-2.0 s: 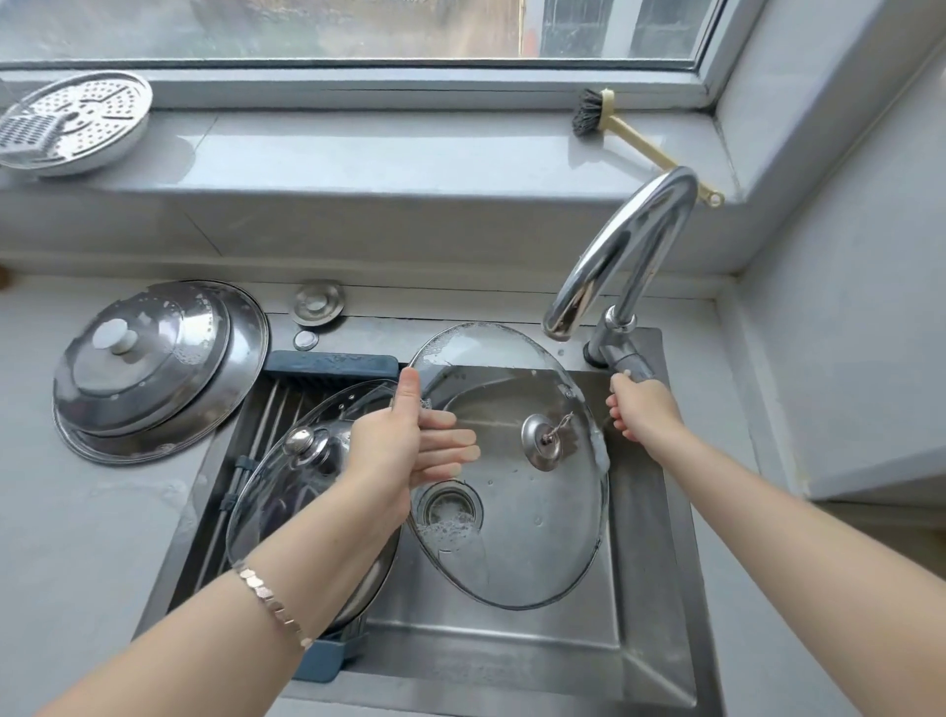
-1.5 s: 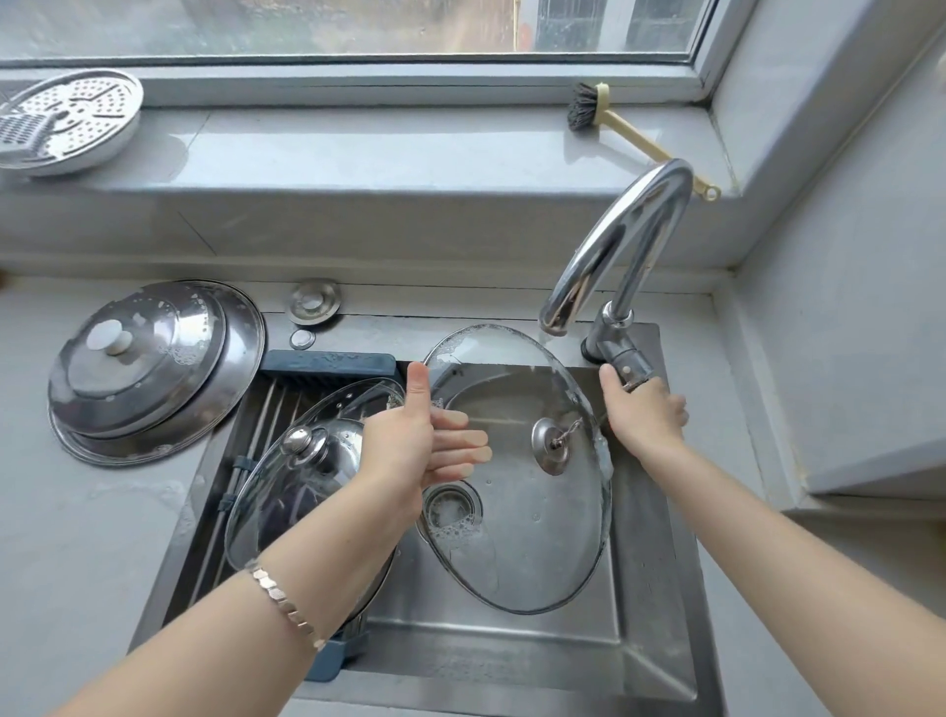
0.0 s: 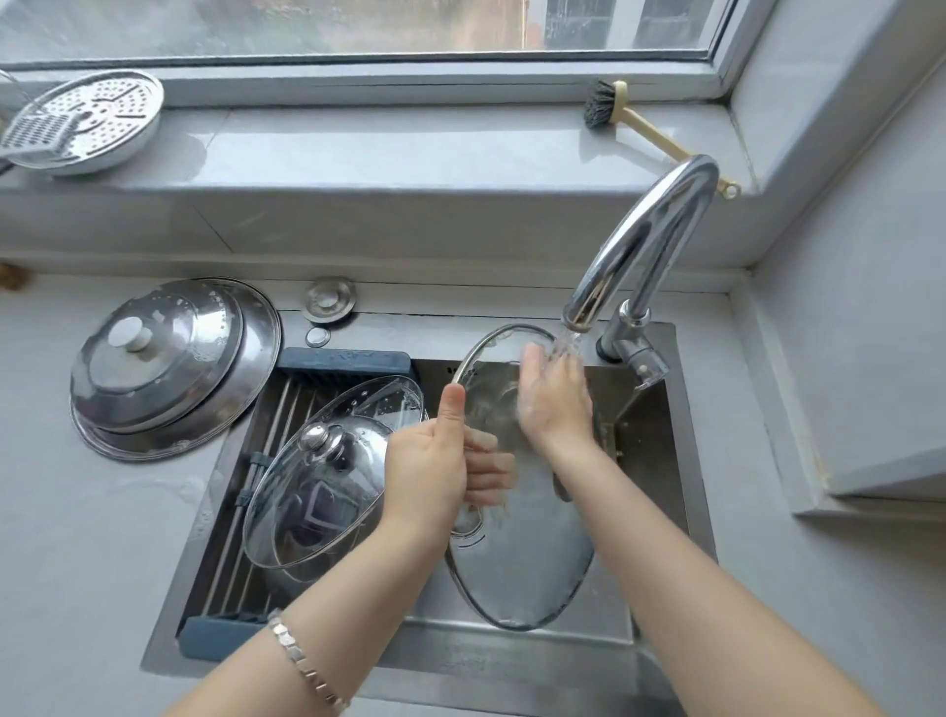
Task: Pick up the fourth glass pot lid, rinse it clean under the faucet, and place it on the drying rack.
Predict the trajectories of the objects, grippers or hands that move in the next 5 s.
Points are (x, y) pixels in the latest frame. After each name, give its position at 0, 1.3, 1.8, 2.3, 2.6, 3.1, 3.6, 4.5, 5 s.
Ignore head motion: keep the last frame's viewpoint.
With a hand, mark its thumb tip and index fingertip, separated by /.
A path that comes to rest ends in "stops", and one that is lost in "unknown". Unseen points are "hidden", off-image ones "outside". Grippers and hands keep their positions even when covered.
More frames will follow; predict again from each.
glass pot lid with metal rim: (520, 476) (497, 451) (498, 466) (515, 500) (540, 493) (603, 564) (533, 487) (548, 491) (510, 485)
left hand: (462, 378)/(495, 443) (372, 383)/(429, 429) (379, 385)/(431, 436) (417, 404)/(461, 453) (459, 420)/(502, 462) (573, 565)/(573, 485) (447, 427)/(464, 413) (428, 443)/(453, 425) (403, 447)/(427, 430)
right hand: (530, 342)/(548, 344) (523, 508)/(536, 440) (572, 426)/(579, 387) (437, 563)/(449, 452) (605, 570)/(554, 498) (596, 472)/(554, 473) (524, 400)/(574, 355) (448, 463)/(466, 375) (547, 434)/(593, 386)

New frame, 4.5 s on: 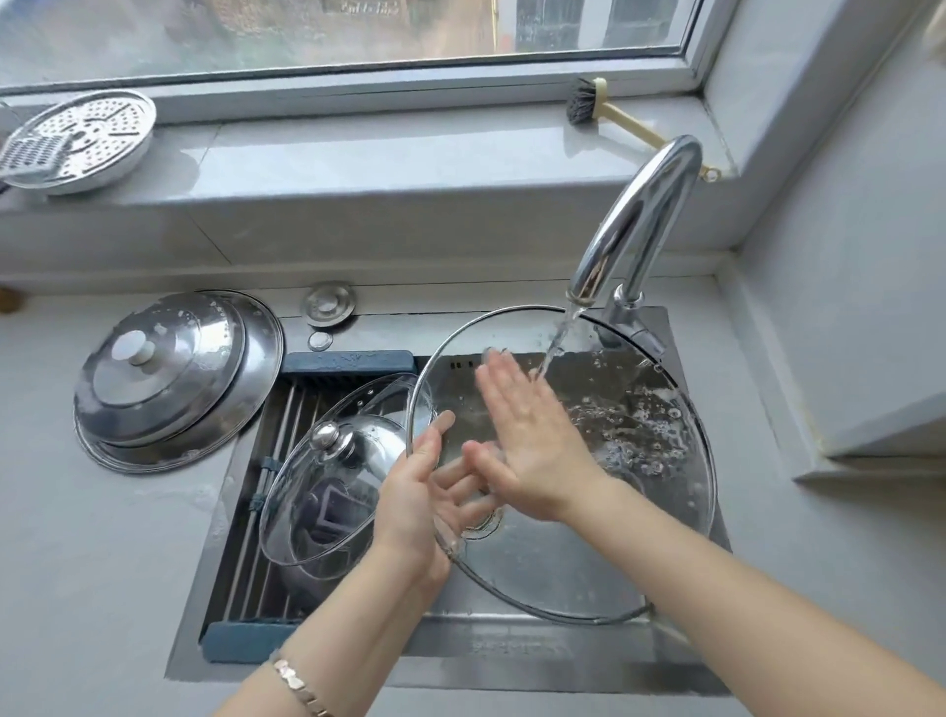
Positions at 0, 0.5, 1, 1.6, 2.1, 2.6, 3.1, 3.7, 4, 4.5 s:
glass pot lid with metal rim: (562, 463) (525, 461) (538, 413) (503, 377) (502, 443) (587, 492) (557, 428) (539, 448) (634, 468) (575, 486)
left hand: (444, 426)/(467, 407) (420, 431)/(442, 413) (425, 406)/(451, 389) (389, 379)/(415, 364) (405, 396)/(424, 393) (472, 479)/(486, 519) (442, 409)/(449, 417) (467, 435)/(475, 439) (511, 400)/(520, 431) (431, 411)/(460, 433)
right hand: (465, 442)/(476, 359) (555, 414)/(595, 367) (436, 503)/(424, 423) (500, 520)/(472, 458) (618, 440)/(621, 446) (681, 396)/(670, 419) (688, 384)/(666, 404) (500, 535)/(496, 470) (629, 421)/(634, 422) (677, 449)/(680, 440)

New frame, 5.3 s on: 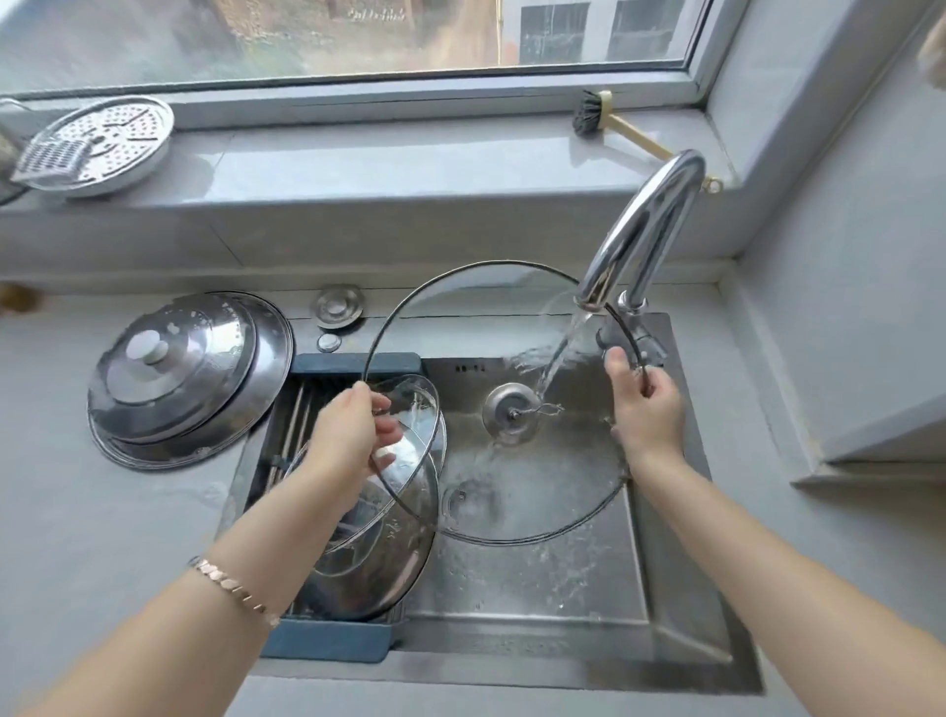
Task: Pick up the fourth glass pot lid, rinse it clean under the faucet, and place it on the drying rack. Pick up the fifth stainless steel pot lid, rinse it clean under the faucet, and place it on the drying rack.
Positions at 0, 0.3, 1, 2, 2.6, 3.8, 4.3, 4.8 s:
glass pot lid with metal rim: (503, 402) (606, 446) (522, 468) (521, 481) (507, 482) (342, 464) stops
left hand: (364, 390)/(391, 406) (450, 438)/(472, 463) (513, 357)/(504, 400) (533, 381)/(517, 429) (442, 404)/(475, 484) (170, 490)/(176, 496) (186, 424)/(209, 417) (158, 344)/(167, 331)
right hand: (611, 348)/(634, 396) (659, 330)/(714, 367) (635, 446)/(641, 441) (561, 462)/(555, 482) (551, 448)/(579, 494) (317, 417)/(317, 420) (274, 421)/(320, 409) (256, 384)/(264, 393)

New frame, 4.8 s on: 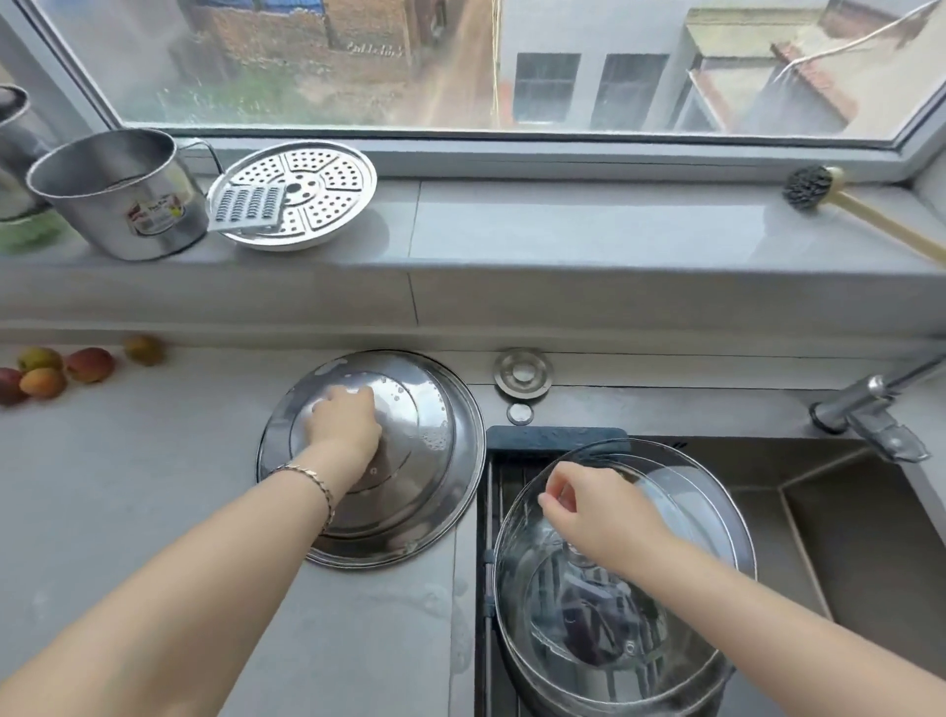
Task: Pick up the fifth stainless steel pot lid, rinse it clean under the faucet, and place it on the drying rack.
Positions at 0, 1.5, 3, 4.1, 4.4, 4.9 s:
stainless steel lid with white knob: (359, 441) (907, 570) outside (888, 491) (912, 516) outside
chrome faucet lever handle: (893, 436) (914, 437) (941, 447) stops
left hand: (362, 419)/(359, 401) (877, 502)/(865, 538) (903, 474)/outside (815, 466)/(850, 486) (826, 484)/(880, 509) (897, 512)/(899, 555)
right hand: (539, 484)/(547, 495) (914, 435)/(896, 467) (913, 406)/(841, 421) outside/(940, 484) outside/(932, 477) (927, 440)/(858, 432)

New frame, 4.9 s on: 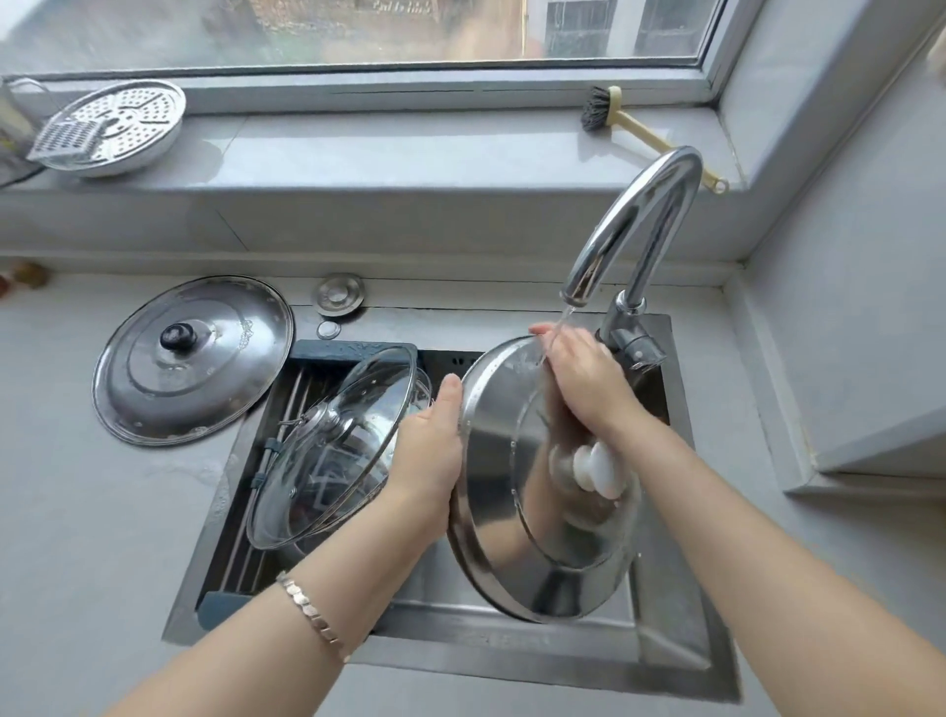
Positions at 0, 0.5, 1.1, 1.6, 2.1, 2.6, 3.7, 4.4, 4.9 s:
stainless steel lid with white knob: (542, 478) (546, 457) (522, 477) (590, 467) (521, 429) (558, 436) (489, 384) (569, 456) (557, 458)
left hand: (457, 372)/(490, 418) (458, 358)/(493, 400) (455, 374)/(476, 420) (523, 429)/(513, 417) (416, 369)/(422, 402) (433, 401)/(456, 443) (418, 355)/(438, 384) (451, 413)/(467, 434) (450, 406)/(463, 432)
right hand: (556, 327)/(529, 327) (486, 353)/(487, 324) (612, 411)/(620, 443) (683, 478)/(660, 450) (591, 420)/(634, 364) (535, 389)/(578, 327) (551, 467)/(553, 429) (496, 396)/(493, 341) (477, 434)/(469, 372)

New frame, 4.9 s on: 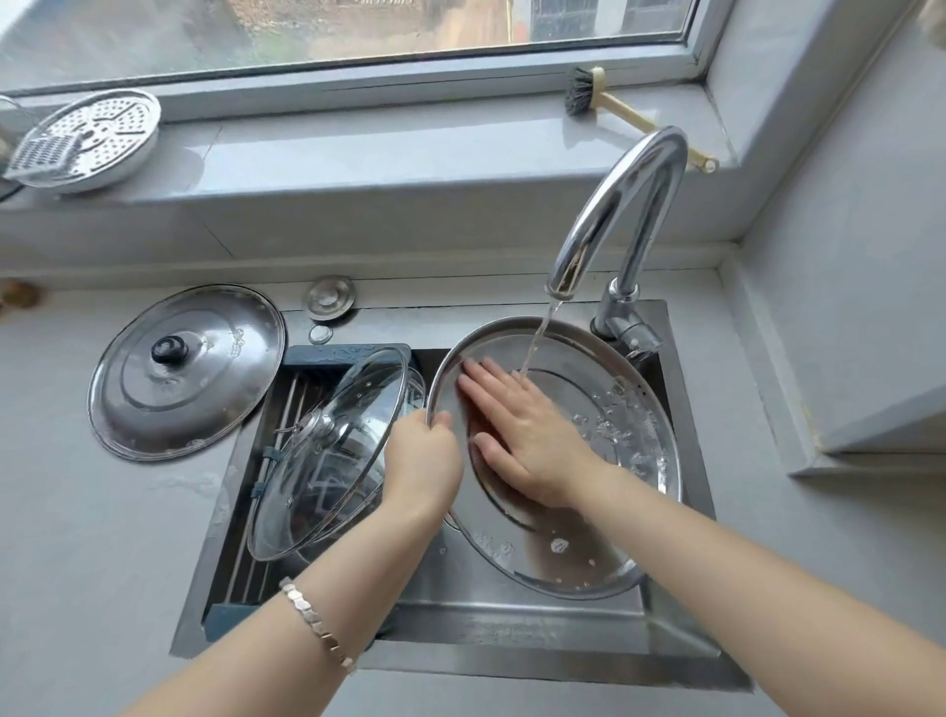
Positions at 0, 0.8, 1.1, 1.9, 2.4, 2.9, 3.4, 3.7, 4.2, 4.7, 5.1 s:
stainless steel lid with white knob: (553, 455) (525, 380) (564, 383) (497, 365) (552, 480) (547, 437) (601, 486) (588, 481) (499, 443) (569, 401) (598, 446)
left hand: (442, 408)/(455, 434) (424, 360)/(438, 406) (439, 380)/(460, 367) (394, 351)/(410, 399) (454, 468)/(464, 414) (457, 484)/(449, 431) (502, 518)/(485, 488) (549, 511)/(532, 548) (379, 395)/(434, 399) (452, 442)/(481, 457) (478, 446)/(511, 467)
right hand: (471, 434)/(460, 371) (559, 399)/(580, 370) (445, 426)/(439, 359) (561, 531)/(528, 478) (559, 566)/(539, 551) (686, 413)/(677, 413) (695, 420)/(668, 385) (669, 426)/(663, 433) (609, 390)/(590, 414) (646, 308)/(641, 310) (659, 337)/(663, 363)

